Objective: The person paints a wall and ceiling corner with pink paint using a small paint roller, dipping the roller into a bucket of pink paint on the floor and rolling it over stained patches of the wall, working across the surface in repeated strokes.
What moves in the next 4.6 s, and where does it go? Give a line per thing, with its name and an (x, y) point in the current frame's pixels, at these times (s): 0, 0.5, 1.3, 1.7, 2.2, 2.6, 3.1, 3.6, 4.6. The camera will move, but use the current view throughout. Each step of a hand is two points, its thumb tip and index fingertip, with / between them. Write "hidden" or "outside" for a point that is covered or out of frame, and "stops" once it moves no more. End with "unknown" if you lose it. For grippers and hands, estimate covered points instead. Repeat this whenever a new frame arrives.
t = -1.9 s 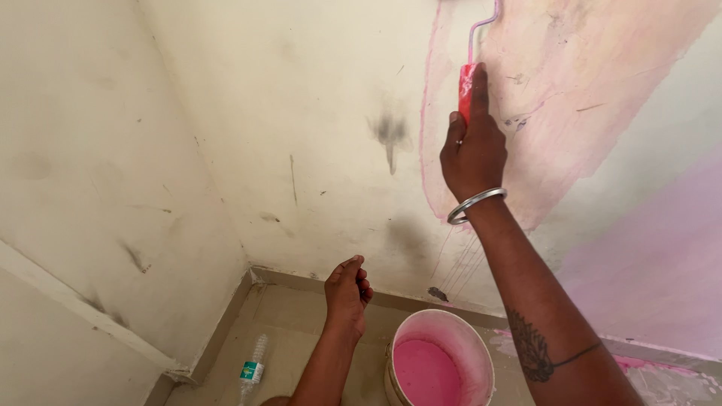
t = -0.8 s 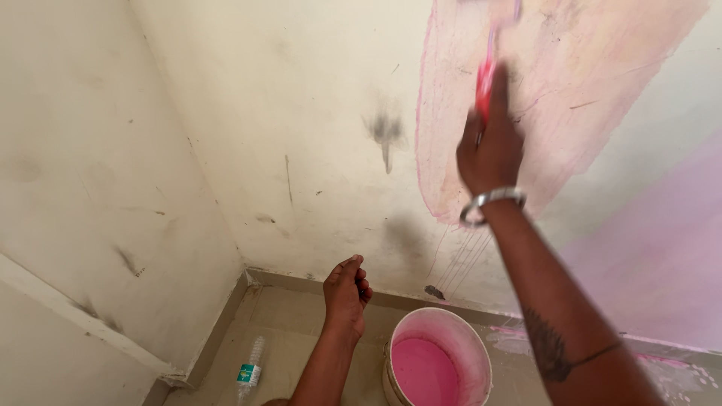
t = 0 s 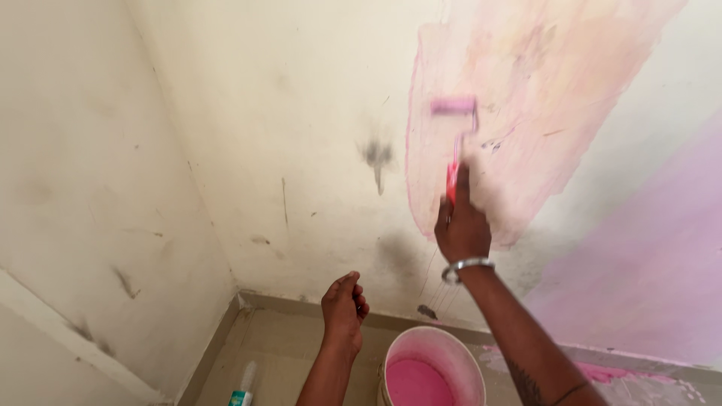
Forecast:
small paint roller with red handle: (455, 165) (463, 67) (451, 46) (435, 122) (455, 49) (496, 35) (509, 46) (527, 53) (545, 101)
left hand: (356, 275)/(357, 278) (343, 271)/(345, 276) (347, 273)/(349, 276) (349, 272)/(352, 276) (346, 273)/(346, 277) (349, 275)/(352, 278) (345, 275)/(348, 279) (348, 276)/(351, 280) (341, 278)/(343, 280)
right hand: (444, 201)/(469, 164) (452, 115)/(479, 70) (439, 98)/(468, 47) (425, 163)/(447, 122) (454, 99)/(471, 44) (490, 87)/(514, 34) (497, 98)/(527, 48) (510, 103)/(546, 55) (526, 144)/(562, 102)

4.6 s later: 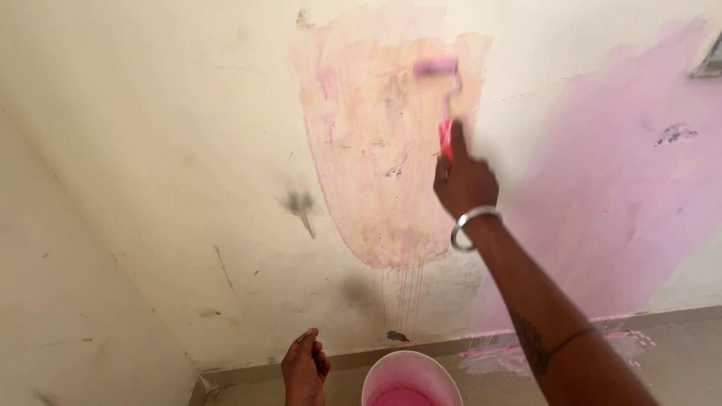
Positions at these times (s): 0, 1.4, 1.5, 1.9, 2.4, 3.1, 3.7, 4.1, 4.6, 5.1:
small paint roller with red handle: (446, 122) (480, 112) (484, 99) (444, 261) (439, 263) (439, 276) (433, 287) (426, 320) (424, 313) (415, 292)
left hand: (313, 331)/(316, 332) (318, 333)/(322, 335) (320, 333)/(323, 338) (314, 342)/(317, 347) (311, 362)/(316, 364) (322, 368)/(329, 369) (325, 370)/(334, 372) (323, 370)/(329, 374) (333, 369)/(334, 376) (291, 352)/(295, 353)
right hand: (443, 161)/(459, 120) (475, 148)/(496, 108) (478, 140)/(499, 99) (443, 293)/(458, 259) (436, 294)/(452, 262) (434, 309)/(451, 279) (430, 317)/(446, 289) (422, 345)/(432, 318) (422, 339)/(434, 313) (413, 324)/(428, 294)

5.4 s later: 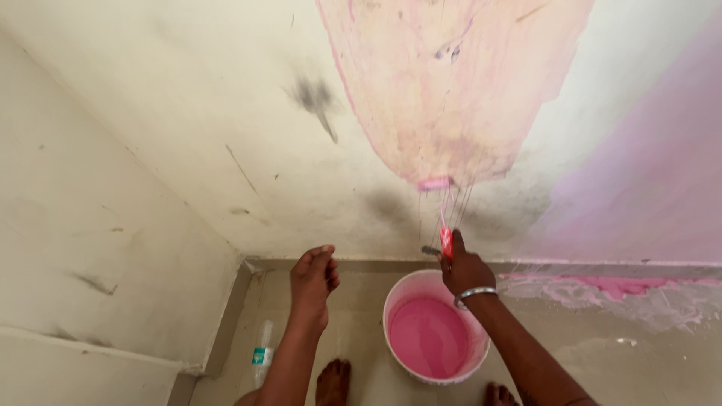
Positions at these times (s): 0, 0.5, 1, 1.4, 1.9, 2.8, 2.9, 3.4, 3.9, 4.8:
small paint roller with red handle: (446, 230) (436, 197) (443, 227) (439, 208) (443, 224) (448, 220) (439, 209) (423, 149) (432, 168) (416, 150)
white bucket of pink paint: (435, 327) (436, 328) (421, 326) (393, 328) stops
left hand: (328, 252)/(331, 253) (387, 316)/(371, 319) (374, 316)/(361, 316) (344, 329)/(340, 337) (362, 321)/(351, 332) (379, 321)/(367, 329) (380, 320)/(368, 328) (394, 303)/(378, 306) (381, 259)/(367, 258) (370, 253)/(358, 256)
right hand: (441, 256)/(457, 230) (431, 228)/(448, 198) (439, 255)/(459, 227) (436, 238)/(454, 207) (439, 250)/(454, 226) (442, 245)/(460, 245) (436, 235)/(449, 233) (427, 180)/(441, 176) (427, 197)/(446, 205) (413, 180)/(431, 189)

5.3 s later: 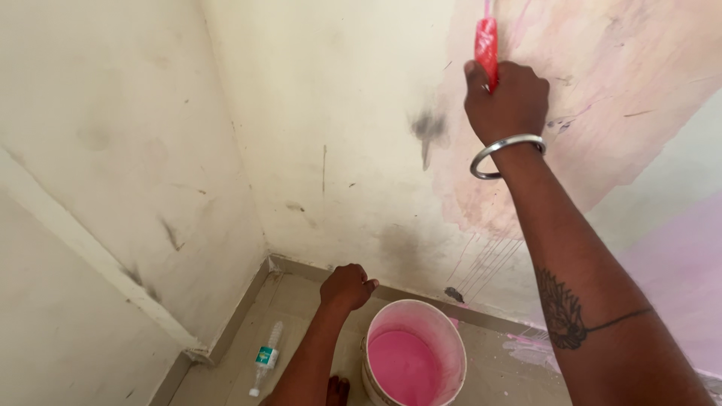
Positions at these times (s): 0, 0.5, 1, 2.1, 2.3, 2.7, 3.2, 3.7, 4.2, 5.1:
small paint roller with red handle: (487, 25) (470, 255) (419, 373) (430, 363) (450, 376) (400, 397) (430, 388) (419, 371) (451, 389) (432, 357)
left hand: (377, 284)/(363, 284) (370, 286)/(356, 286) (379, 294)/(365, 293) (384, 296)/(370, 294) (387, 293)/(373, 290) (404, 301)/(388, 298) (408, 299)/(391, 298) (407, 299)/(390, 297) (394, 293)/(380, 287) (380, 293)/(366, 290)
right hand: (469, 70)/(484, 100) (465, 279)/(476, 293) (427, 384)/(433, 371) (456, 383)/(446, 363) (468, 390)/(460, 373) (400, 392)/(401, 385) (439, 394)/(438, 392) (423, 379)/(428, 372) (465, 402)/(459, 383) (452, 378)/(455, 361)

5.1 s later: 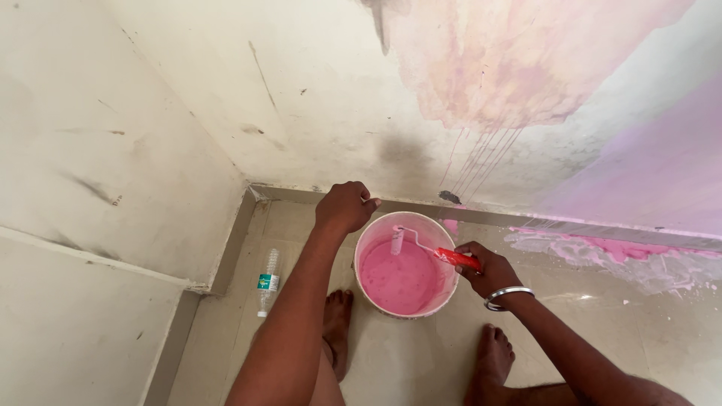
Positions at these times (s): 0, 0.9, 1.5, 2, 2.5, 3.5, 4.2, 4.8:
small paint roller with red handle: (438, 253) (437, 244) (441, 241) (444, 248) (446, 251) (458, 249) (452, 251) (442, 246)
right hand: (457, 268)/(460, 253) (461, 263)/(461, 242) (461, 260)/(463, 240) (464, 267)/(467, 246) (468, 270)/(468, 250) (480, 264)/(480, 245) (475, 269)/(476, 249) (463, 267)/(464, 251)

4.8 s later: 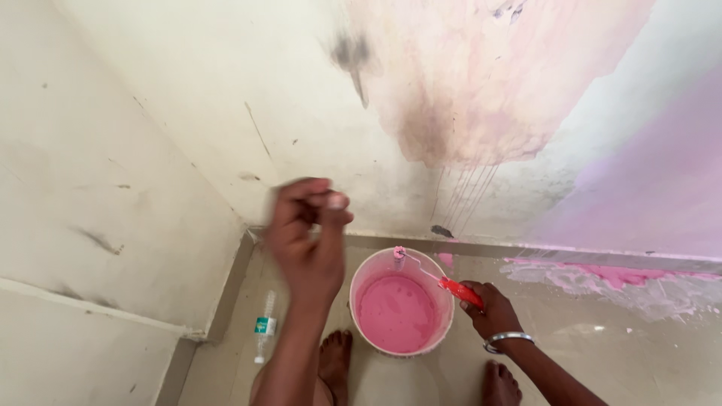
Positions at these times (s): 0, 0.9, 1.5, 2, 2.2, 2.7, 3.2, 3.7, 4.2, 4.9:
small paint roller with red handle: (442, 282) (442, 278) outside outside (443, 64) outside (418, 121) outside (411, 60) outside
left hand: (335, 203)/(326, 194) (364, 218)/(357, 220) (387, 213)/(380, 211) (393, 219)/(385, 217) (381, 221)/(374, 220) (391, 222)/(383, 220) stops
right hand: (465, 304)/(464, 286) (454, 287)/(453, 282) (568, 59)/outside (460, 3)/outside (433, 110)/(450, 58) outside (411, 161)/(428, 115) (391, 55)/outside (404, 113)/(425, 54) (416, 15)/outside

